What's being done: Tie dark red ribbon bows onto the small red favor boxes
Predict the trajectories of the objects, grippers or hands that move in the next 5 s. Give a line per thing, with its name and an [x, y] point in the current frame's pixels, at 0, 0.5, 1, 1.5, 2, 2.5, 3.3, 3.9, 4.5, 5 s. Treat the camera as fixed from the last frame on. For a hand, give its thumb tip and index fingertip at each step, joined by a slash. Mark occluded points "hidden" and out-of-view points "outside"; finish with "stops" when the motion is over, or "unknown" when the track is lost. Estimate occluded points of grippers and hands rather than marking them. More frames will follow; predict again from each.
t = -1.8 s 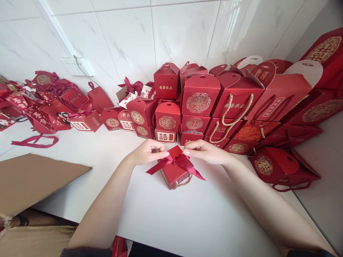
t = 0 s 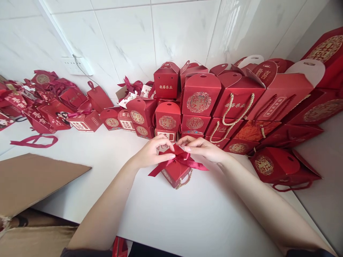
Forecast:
left hand: [175, 156]/[173, 152] [176, 160]/[175, 160] [176, 160]/[175, 160] [161, 161]/[151, 167] [163, 161]/[157, 166] [163, 168]/[156, 172] [171, 165]/[164, 173] [171, 167]/[168, 173] [168, 179]/[159, 180] [154, 169]/[152, 168]
right hand: [186, 149]/[187, 159] [183, 143]/[181, 153] [184, 142]/[176, 147] [187, 144]/[185, 156] [191, 141]/[186, 158] [189, 143]/[188, 151] [192, 152]/[195, 155] [194, 149]/[197, 152] [190, 147]/[193, 154] [189, 147]/[193, 155]

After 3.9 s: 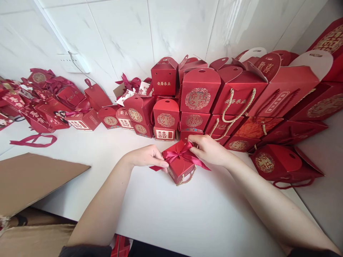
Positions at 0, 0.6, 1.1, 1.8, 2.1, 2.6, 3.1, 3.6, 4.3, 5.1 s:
small red favor box with ribbon bow: [180, 163] [178, 163] [178, 163] [179, 164] [179, 164] [179, 164] [176, 164] [175, 167] [174, 169] [166, 164]
left hand: [170, 166]/[167, 172] [166, 178]/[158, 179] [153, 167]/[151, 167] [180, 153]/[177, 155] [181, 154]/[176, 156] [180, 155]/[176, 155] [172, 148]/[170, 146] [169, 153]/[165, 152] [167, 155]/[163, 163] [165, 150]/[164, 146]
right hand: [192, 147]/[196, 150] [188, 145]/[192, 152] [188, 145]/[192, 153] [187, 146]/[191, 154] [188, 146]/[192, 154] [189, 145]/[192, 154] [187, 145]/[190, 154] [193, 152]/[195, 157] [190, 157]/[190, 161] [182, 141]/[179, 142]

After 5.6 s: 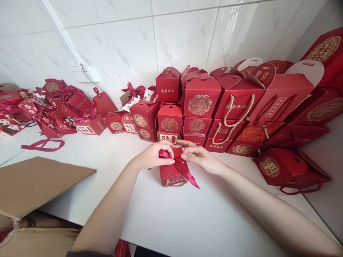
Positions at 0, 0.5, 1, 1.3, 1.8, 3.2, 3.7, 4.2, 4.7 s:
left hand: [176, 162]/[174, 161] [177, 165]/[177, 161] [163, 159]/[159, 163] [162, 171]/[159, 173] [163, 177]/[162, 178] [172, 156]/[166, 159] [169, 153]/[158, 161] stops
right hand: [182, 155]/[184, 162] [189, 145]/[187, 160] [183, 153]/[177, 152] [184, 150]/[176, 153] [184, 150]/[177, 154] [185, 149]/[179, 149] [192, 159]/[196, 175] [204, 186]/[198, 185] [207, 186]/[205, 184]

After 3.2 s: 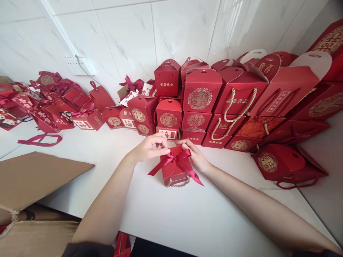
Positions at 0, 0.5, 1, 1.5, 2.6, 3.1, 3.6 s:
left hand: [170, 151]/[164, 154] [167, 149]/[156, 156] [167, 148]/[155, 155] [169, 149]/[157, 156] [171, 153]/[169, 158] [171, 153]/[169, 158] [167, 145]/[166, 149]
right hand: [183, 144]/[177, 144] [190, 154]/[194, 170] [202, 180]/[195, 180] [204, 181]/[203, 179] [183, 148]/[178, 156] [183, 153]/[178, 157] [187, 142]/[180, 148]

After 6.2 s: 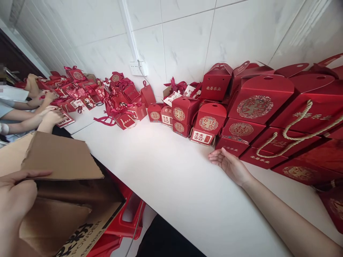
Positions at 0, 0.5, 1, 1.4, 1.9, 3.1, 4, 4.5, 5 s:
large brown cardboard carton: hidden hidden [56, 198] [60, 198] [69, 186] [104, 151] stops
dark red satin ribbon: hidden hidden hidden hidden hidden hidden [189, 85] [190, 46] [231, 131]
right hand: [222, 148]/[214, 154] [222, 149]/[214, 155] [218, 153]/[213, 155] [217, 153]/[212, 156] [215, 154]/[210, 156] [212, 151]/[208, 153] [212, 151]/[208, 152] [211, 152]/[208, 154] [259, 120]/[245, 115]

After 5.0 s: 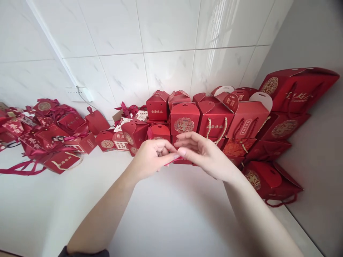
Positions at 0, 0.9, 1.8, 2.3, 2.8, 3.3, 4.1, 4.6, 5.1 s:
dark red satin ribbon: [170, 158] [170, 164] [157, 140] [161, 143] [168, 150] [169, 150] [181, 155] [184, 153] [169, 161]
left hand: [182, 153]/[177, 156] [171, 171]/[176, 176] [161, 141]/[163, 128] [161, 133]/[168, 136] [171, 147]/[174, 145] [168, 157]/[171, 156] [180, 168]/[180, 172] [185, 164]/[189, 164] [178, 155]/[181, 161]
right hand: [182, 147]/[177, 141] [221, 141]/[219, 143] [173, 239]/[172, 203] unknown

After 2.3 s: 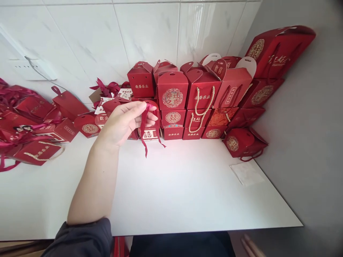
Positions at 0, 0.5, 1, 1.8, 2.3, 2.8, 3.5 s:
dark red satin ribbon: [147, 116] [156, 123] [157, 123] [169, 126] [172, 123] [157, 134] [164, 129]
left hand: [147, 105]/[154, 109] [159, 120]/[161, 118] [157, 128]/[159, 128] [170, 140]/[170, 144] [173, 135]/[178, 135] [166, 126]/[170, 133] [165, 128]/[170, 128]

